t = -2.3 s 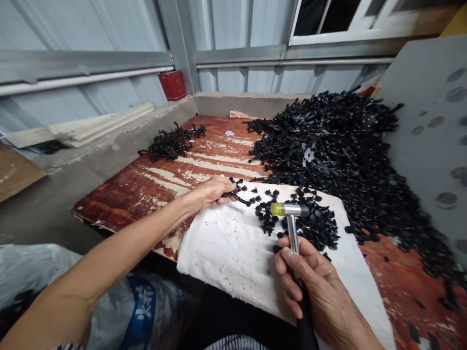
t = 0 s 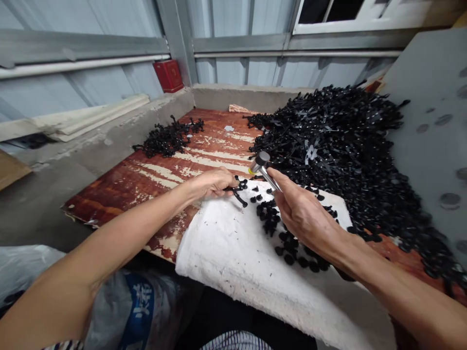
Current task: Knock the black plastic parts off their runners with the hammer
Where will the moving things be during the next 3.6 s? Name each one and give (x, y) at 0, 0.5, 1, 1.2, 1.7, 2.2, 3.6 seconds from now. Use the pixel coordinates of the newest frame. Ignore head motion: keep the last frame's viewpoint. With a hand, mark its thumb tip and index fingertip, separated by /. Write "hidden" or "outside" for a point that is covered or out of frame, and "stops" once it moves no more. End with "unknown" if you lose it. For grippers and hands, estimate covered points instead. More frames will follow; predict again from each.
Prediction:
yellow-tipped hammer with black handle: (272, 182) (262, 179) (252, 176) (266, 172) (276, 206) (297, 218) (297, 224)
black plastic runner: (235, 191) (233, 190) (233, 193) (234, 193) (240, 221) (238, 199) (240, 196)
left hand: (237, 185)/(234, 187) (238, 187)/(234, 188) (239, 188)/(232, 191) (240, 188)/(233, 192) (252, 213)/(244, 208) (246, 198)/(239, 196) (245, 195)/(242, 194)

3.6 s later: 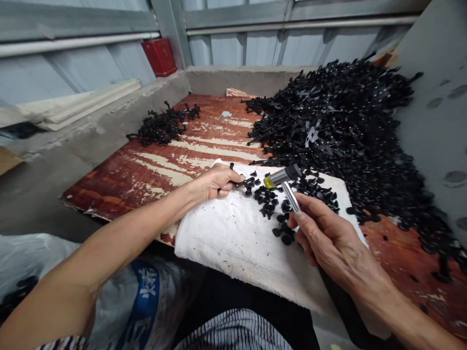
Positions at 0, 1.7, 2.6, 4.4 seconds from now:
yellow-tipped hammer with black handle: (294, 205) hidden (318, 191) hidden
black plastic runner: (237, 182) (237, 183) (243, 183) (244, 191)
left hand: (242, 180)/(239, 179) (244, 181)/(239, 179) (250, 176)/(248, 179) (253, 185)/(245, 191)

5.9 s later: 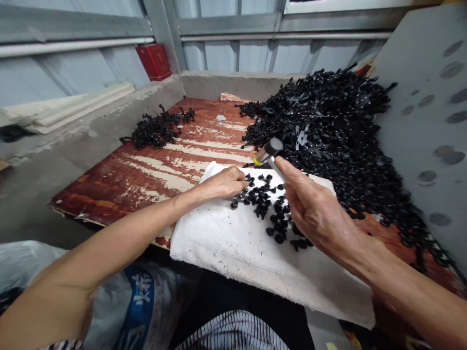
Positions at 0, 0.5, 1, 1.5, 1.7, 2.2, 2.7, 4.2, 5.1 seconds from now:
yellow-tipped hammer with black handle: (280, 173) (262, 176) (290, 179) (286, 217) (301, 225) (304, 234) (309, 244) (308, 247) (297, 242)
black plastic runner: (240, 192) (239, 192) (243, 201) (252, 225) (255, 226) (241, 218) (235, 213) (232, 214) (231, 215)
left hand: (245, 185)/(237, 190) (244, 187)/(235, 191) (250, 194)/(239, 200) (253, 215)/(245, 211) (250, 212)/(240, 223) (249, 213)/(246, 217) (246, 210)/(235, 217) (248, 210)/(237, 212) (242, 210)/(236, 215)
right hand: (287, 192)/(271, 162) (281, 191)/(265, 165) (273, 183)/(271, 182) (268, 221)/(276, 223) (276, 225)/(285, 228) (293, 240)/(288, 244) (297, 247)/(292, 247) (296, 250)/(290, 250) unknown

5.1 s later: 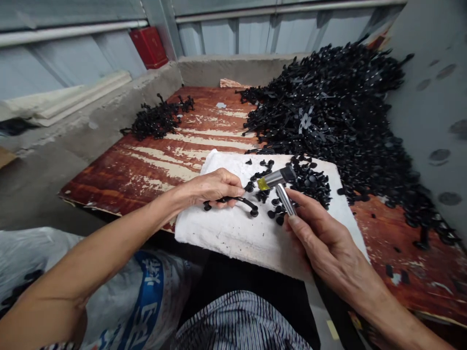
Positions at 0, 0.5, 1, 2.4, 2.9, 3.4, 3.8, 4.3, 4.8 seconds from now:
yellow-tipped hammer with black handle: (298, 221) (293, 219) (293, 220) (267, 185) (277, 192) (372, 196) (381, 203) (368, 202) (348, 201)
black plastic runner: (232, 198) (232, 199) (232, 200) (233, 202) (236, 203) (176, 89) hidden hidden hidden
bunch of small loose black plastic parts: (296, 187) (296, 187) (296, 187) (296, 187) (296, 187) (296, 187) (307, 189) (304, 186) (297, 187)
left hand: (243, 194)/(237, 198) (242, 193)/(236, 199) (245, 195)/(237, 201) (244, 197)/(235, 202) (243, 198)/(235, 204) (222, 106)/(221, 102) (320, 202)/(330, 187) (320, 204)/(327, 194) (272, 191)/(274, 196)

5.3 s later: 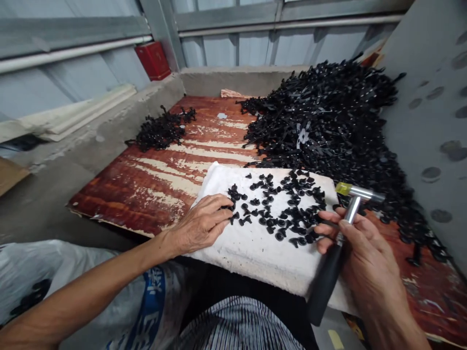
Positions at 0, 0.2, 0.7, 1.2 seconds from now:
yellow-tipped hammer with black handle: (347, 224) (351, 226) stops
left hand: (223, 218)/(234, 219) (220, 225)/(228, 223) (239, 196)/(246, 192) (220, 195)/(225, 195)

